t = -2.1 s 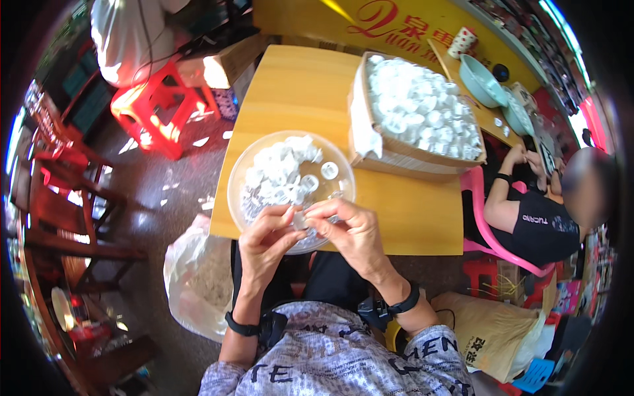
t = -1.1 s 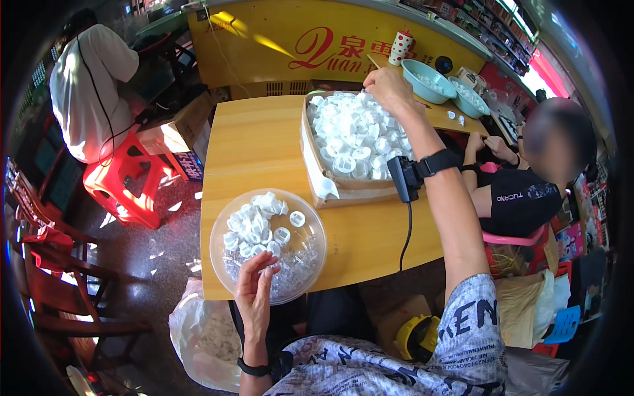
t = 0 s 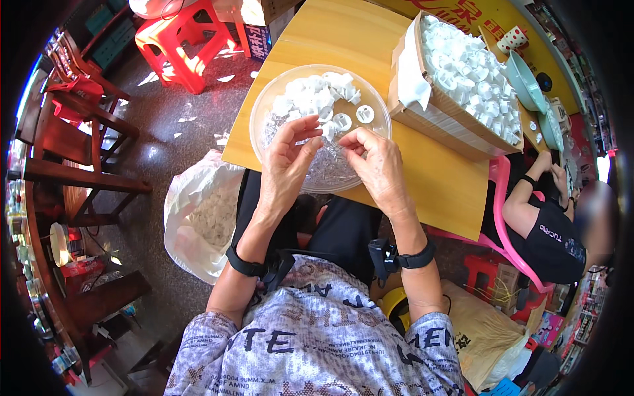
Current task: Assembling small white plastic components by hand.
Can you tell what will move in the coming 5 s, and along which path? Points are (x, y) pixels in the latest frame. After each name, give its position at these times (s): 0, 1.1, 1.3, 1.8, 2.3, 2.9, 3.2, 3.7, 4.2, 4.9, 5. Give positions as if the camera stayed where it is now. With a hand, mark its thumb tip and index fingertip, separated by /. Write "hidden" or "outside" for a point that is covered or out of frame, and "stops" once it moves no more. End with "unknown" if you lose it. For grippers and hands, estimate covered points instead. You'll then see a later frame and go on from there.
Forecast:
left hand: (319, 141)/(317, 120) (326, 149)/(324, 127) (325, 149)/(323, 127) (317, 149)/(312, 126) (324, 159)/(318, 130) (321, 162)/(314, 145) (333, 165)/(323, 140) (334, 166)/(321, 139) (332, 167)/(318, 143) stops
right hand: (347, 150)/(347, 144) (347, 130)/(347, 120) (347, 126)/(348, 118) (331, 150)/(329, 150) (333, 152)/(329, 147) (343, 148)/(343, 147) (348, 153)/(349, 147) (348, 155)/(348, 148) (346, 154)/(349, 148) stops

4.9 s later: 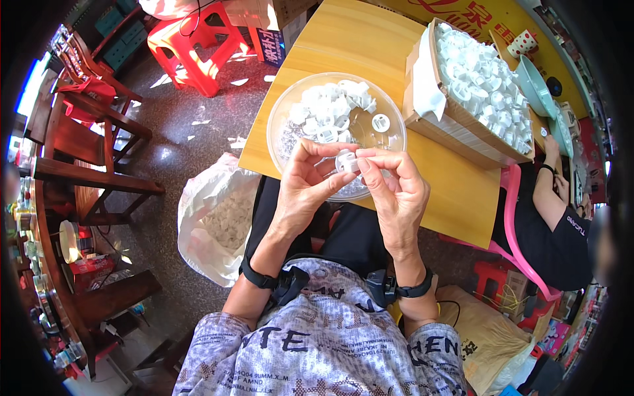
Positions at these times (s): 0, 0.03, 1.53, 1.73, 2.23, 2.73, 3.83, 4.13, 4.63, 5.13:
right hand: (365, 164)/(369, 161) (365, 164)/(369, 161) (358, 161)/(362, 160) (358, 161)/(361, 161) (364, 159)/(367, 160) (360, 162)/(365, 160) (356, 164)/(359, 160) stops

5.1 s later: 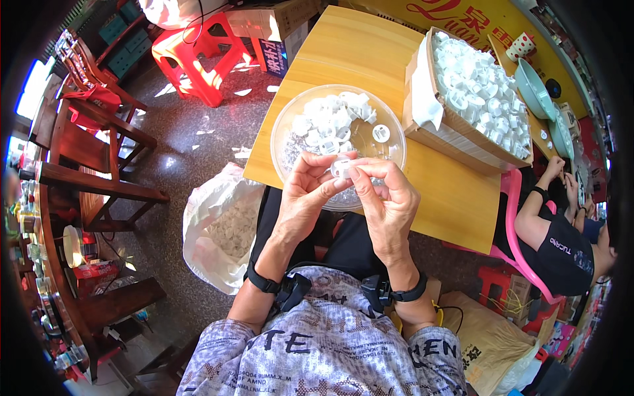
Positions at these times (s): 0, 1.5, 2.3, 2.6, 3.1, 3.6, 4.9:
small white plastic cap: (342, 169) (348, 175) (343, 181) (339, 169) (497, 88) hidden hidden
small white plastic cap: (381, 134) (381, 134) (381, 134) (381, 134) (381, 134) (381, 134) (340, 164)
left hand: (340, 182)/(331, 161) (349, 190)/(340, 174) (346, 194)/(333, 186) (339, 191)/(331, 171) (333, 173)/(329, 153) (331, 170)/(329, 151) (332, 169)/(335, 158)
right hand: (354, 173)/(358, 169) (363, 174)/(365, 173) (356, 183)/(355, 180) (356, 174)/(357, 171) (496, 85)/(500, 88) (484, 84)/(490, 74) (351, 170)/(354, 156)

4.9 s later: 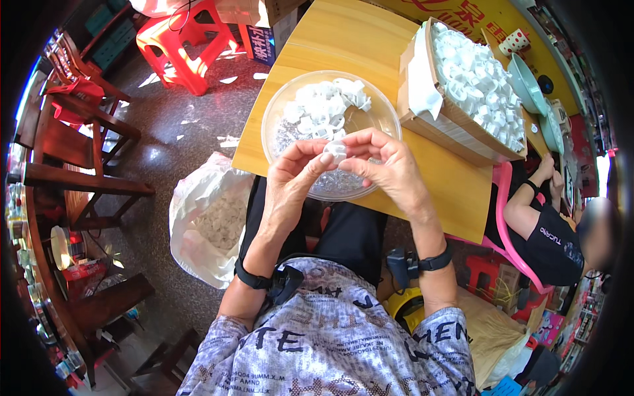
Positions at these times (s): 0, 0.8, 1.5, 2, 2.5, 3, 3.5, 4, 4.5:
small white plastic cap: (335, 151) (324, 142) (335, 151) (342, 159) (340, 162) (337, 163) (334, 149) stops
left hand: (326, 157)/(328, 145) (310, 148)/(311, 145) (321, 153)/(324, 143) (330, 156)/(336, 152) (331, 159)/(332, 156) (330, 160)/(330, 159) (323, 154)/(325, 138) (324, 156)/(325, 139) unknown
right hand: (347, 158)/(349, 144) (370, 129)/(374, 128) (363, 146)/(355, 138) (354, 155)/(352, 147) (349, 158)/(347, 151) stops

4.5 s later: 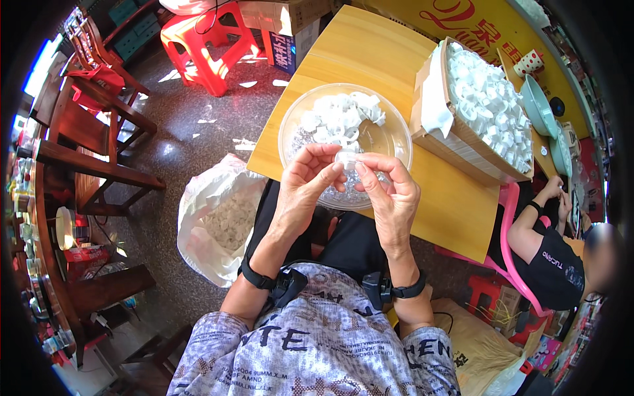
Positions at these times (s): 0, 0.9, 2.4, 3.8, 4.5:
small white plastic cap: (347, 160) (349, 161) (410, 144) hidden hidden
right hand: (361, 169)/(362, 161) (366, 168)/(368, 162) (423, 152)/(421, 147) (369, 142)/(375, 140) (372, 165)/(374, 165)

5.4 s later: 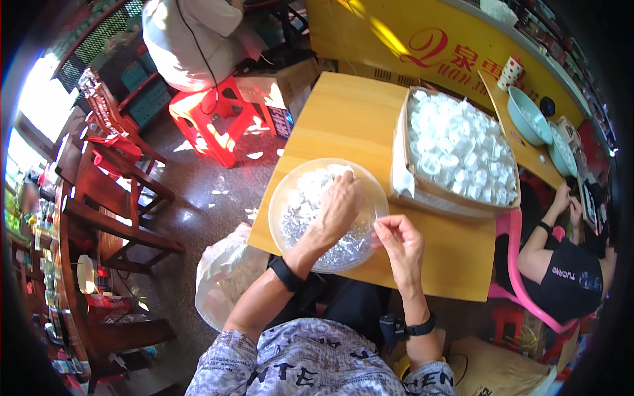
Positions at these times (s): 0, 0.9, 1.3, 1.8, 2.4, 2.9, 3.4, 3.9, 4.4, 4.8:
small white plastic cap: hidden (345, 221) (330, 230) (330, 231) (334, 231) (336, 233) (340, 238) (338, 243) (378, 225) (514, 155)
left hand: (359, 196)/(359, 185) (333, 224)/(337, 218) (317, 233)/(323, 219) (323, 238)/(326, 218) (329, 239)/(330, 219) (332, 244)/(331, 221) (339, 253)/(338, 225) (337, 256)/(336, 233) (335, 251)/(331, 221) (325, 245)/(325, 223)
right hand: (377, 226)/(377, 225) (360, 237)/(361, 232) (342, 245)/(345, 236) (346, 243)/(346, 236) (349, 241)/(351, 234) (350, 242)/(354, 237) (352, 243)/(354, 239) (354, 246)/(351, 242) (391, 232)/(392, 229) (522, 157)/(521, 157)

